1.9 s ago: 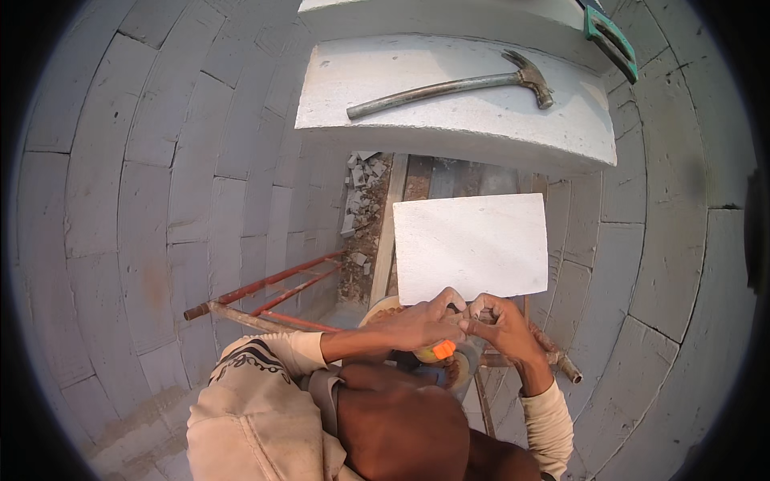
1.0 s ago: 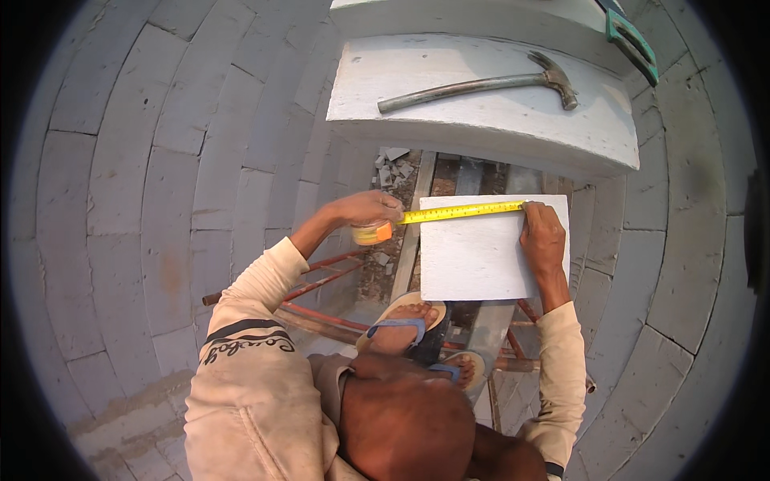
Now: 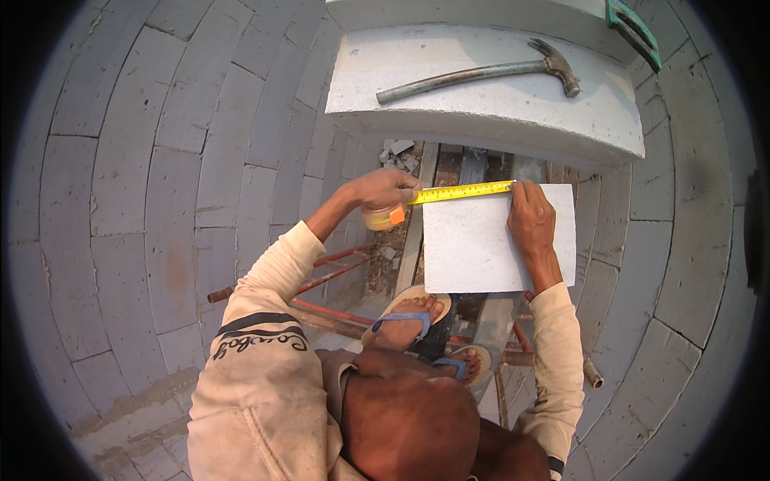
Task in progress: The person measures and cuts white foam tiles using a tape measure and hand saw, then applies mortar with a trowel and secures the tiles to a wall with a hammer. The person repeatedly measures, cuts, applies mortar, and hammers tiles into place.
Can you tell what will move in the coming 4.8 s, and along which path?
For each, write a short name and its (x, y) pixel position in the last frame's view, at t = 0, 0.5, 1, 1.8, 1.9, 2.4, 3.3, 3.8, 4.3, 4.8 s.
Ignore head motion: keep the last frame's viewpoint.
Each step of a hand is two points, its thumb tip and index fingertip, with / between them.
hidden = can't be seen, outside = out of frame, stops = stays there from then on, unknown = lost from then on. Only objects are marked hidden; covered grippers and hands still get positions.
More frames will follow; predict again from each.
yellow and orange tape measure: (384, 216) (387, 214) (387, 254) (384, 345) (382, 340) (421, 323) (400, 480) hidden hidden hidden
white foam block: (496, 239) (496, 239) (496, 239) (496, 239) (496, 239) (496, 239) (512, 236) (503, 235) (497, 235) (476, 248)
left hand: (414, 196)/(411, 196) (414, 193)/(412, 194) (413, 234)/(412, 234) (424, 333)/(418, 341) (429, 320)/(427, 323) (433, 287)/(448, 293) (558, 294)/(560, 289) (440, 189)/(435, 169) (433, 213)/(415, 189) (418, 206)/(414, 184)
right hand: (520, 202)/(516, 191) (518, 198)/(514, 188) (521, 246)/(518, 234) (515, 343)/(516, 337) (505, 349)/(506, 333) (447, 345)/(466, 291) (385, 480)/outside outside (568, 257)/(582, 239) (529, 276)/(545, 258)

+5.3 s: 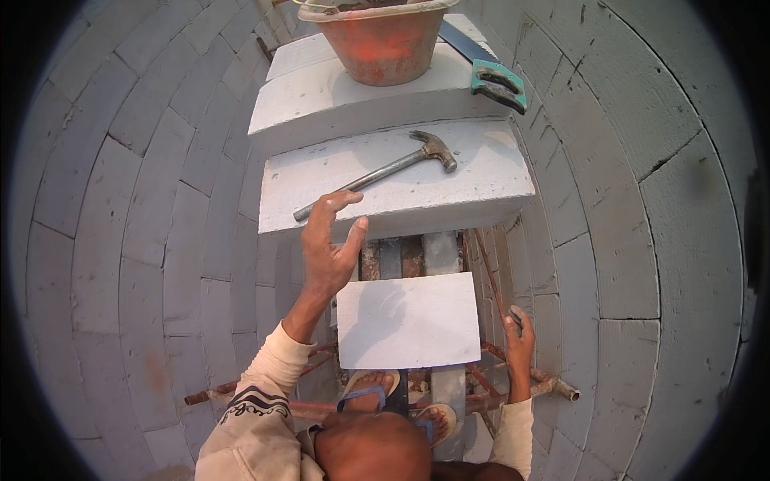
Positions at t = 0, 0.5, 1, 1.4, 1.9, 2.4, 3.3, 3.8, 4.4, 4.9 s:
hand saw with green handle: (493, 78) (493, 78) (494, 76) (526, 100) (567, 239) (601, 400) outside (477, 390) (443, 342) (425, 270)
left hand: (366, 226)/(359, 202) (479, 80)/(481, 103) (492, 84)/(488, 97) (516, 123)/(511, 124) (540, 319)/(533, 291) outside/(557, 448) outside (458, 403)/(444, 382) (472, 385)/(447, 354) (391, 400)/(374, 375)
right hand: (505, 320)/(513, 308) (489, 330)/(490, 322) (482, 336)/(483, 328) (508, 329)/(525, 313) (522, 317)/(554, 284) outside/(578, 437) outside (485, 468)/(486, 440) (460, 411)/(463, 386) (437, 295)/(448, 307)

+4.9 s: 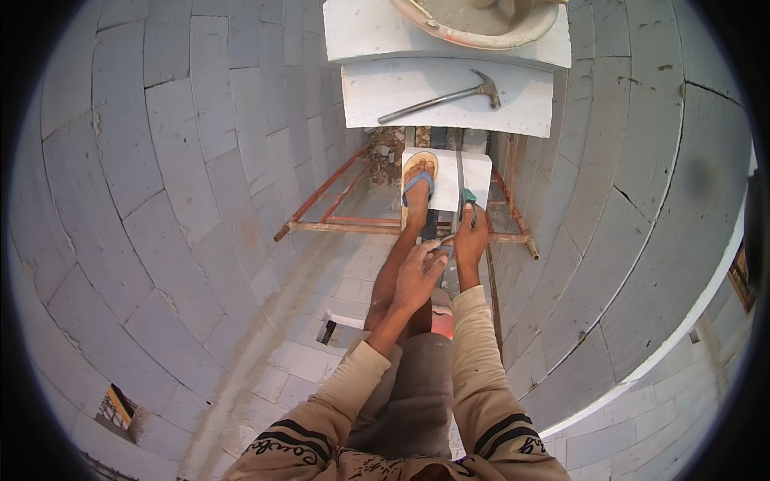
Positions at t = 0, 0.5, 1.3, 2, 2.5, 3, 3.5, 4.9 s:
hand saw with green handle: (466, 198) (462, 208) (460, 199) (456, 246) (452, 252) (449, 244) (447, 237) (458, 173)
left hand: (445, 258)/(436, 241) (472, 235)/(451, 220) (473, 222)/(463, 209) (468, 265)/(452, 244) (464, 269)/(449, 245) (462, 259)/(448, 234) (458, 250)/(452, 245) (466, 190)/(455, 193)
right hand: (468, 208)/(472, 206) (461, 223)/(466, 215) (462, 213)/(458, 214) (456, 259)/(456, 254) (447, 264)/(453, 255) (444, 258)/(450, 249) (440, 248)/(450, 241) (452, 186)/(454, 189)

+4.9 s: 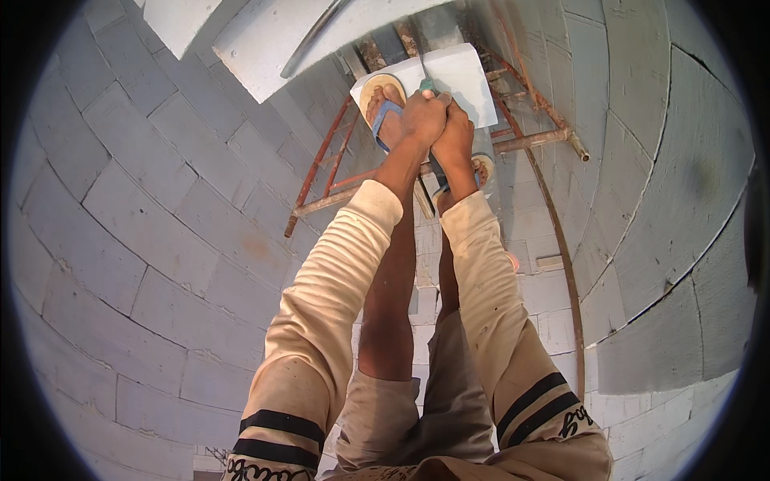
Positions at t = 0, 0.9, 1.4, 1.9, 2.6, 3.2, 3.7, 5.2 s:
hand saw with green handle: (427, 85) (429, 106) (431, 118) (432, 113) (438, 138) (446, 217) (447, 224) (449, 234)
left hand: (450, 104)/(438, 113) (451, 135)/(439, 136) (454, 148)/(445, 148) (452, 144)/(440, 144) (455, 159)/(442, 155) (464, 232)/(447, 207) (466, 237)/(450, 216) (469, 248)/(446, 222)
right hand: (425, 108)/(434, 110) (426, 147)/(437, 133) (430, 156)/(441, 145) (430, 149)/(438, 139) (432, 165)/(442, 153) (442, 233)/(453, 209) (442, 240)/(454, 217) (449, 250)/(457, 228)

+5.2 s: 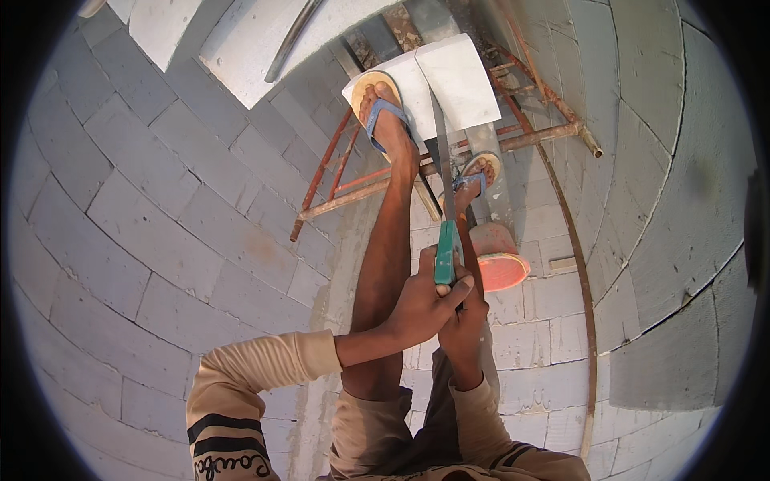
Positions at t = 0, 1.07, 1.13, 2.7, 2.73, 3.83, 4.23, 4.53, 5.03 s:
hand saw with green handle: (446, 242) (450, 240) (447, 214) (442, 155) (440, 133) (440, 125) (452, 183) (463, 215) (456, 159)
left hand: (467, 258)/(444, 228) (464, 283)/(444, 263) (467, 228)/(444, 216) (471, 215)/(448, 209) (467, 180)/(444, 179) (460, 141)/(443, 145) (474, 198)/(451, 188) (486, 235)/(458, 222) (464, 89)/(473, 56)
right hand: (446, 259)/(455, 235) (450, 295)/(459, 268) (445, 240)/(454, 214) (444, 196)/(450, 180) (442, 169)/(449, 156) (440, 155)/(447, 147) (452, 213)/(458, 192) (461, 239)/(470, 214) (456, 185)/(466, 171)

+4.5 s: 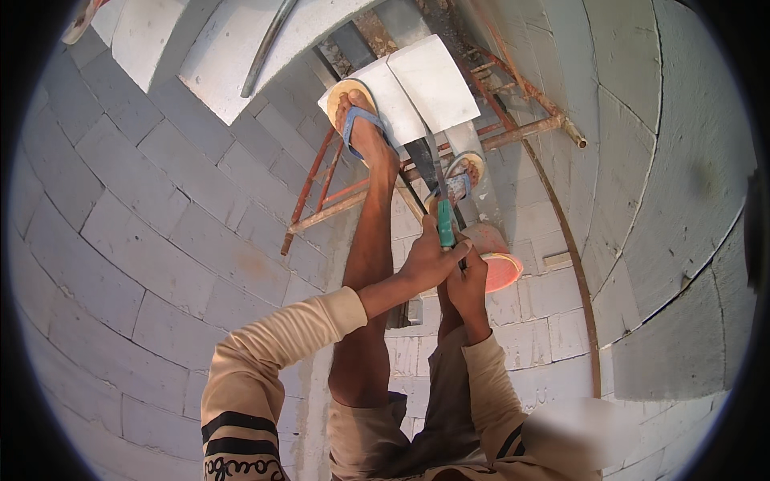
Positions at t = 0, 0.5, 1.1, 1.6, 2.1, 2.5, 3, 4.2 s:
small white foam block offcut: hidden hidden (434, 83) (434, 83) (434, 83) (434, 83) (434, 83) (426, 23)
hand saw with green handle: (445, 216) (436, 161) (540, 354) (535, 176) outside outside outside hidden
left hand: (469, 235)/(441, 223) (438, 90)/(445, 56) (400, 108)/(388, 75) (381, 139)/(363, 112) (362, 137)/(344, 118) (360, 138)/(352, 127) (347, 111)/(340, 106) (409, 45)/(385, 44)
right hand: (443, 240)/(451, 214) (436, 187)/(446, 172) (531, 400)/(544, 374) (510, 258)/(527, 229) outside outside (480, 91)/(488, 69) (449, 30)/(477, 9)

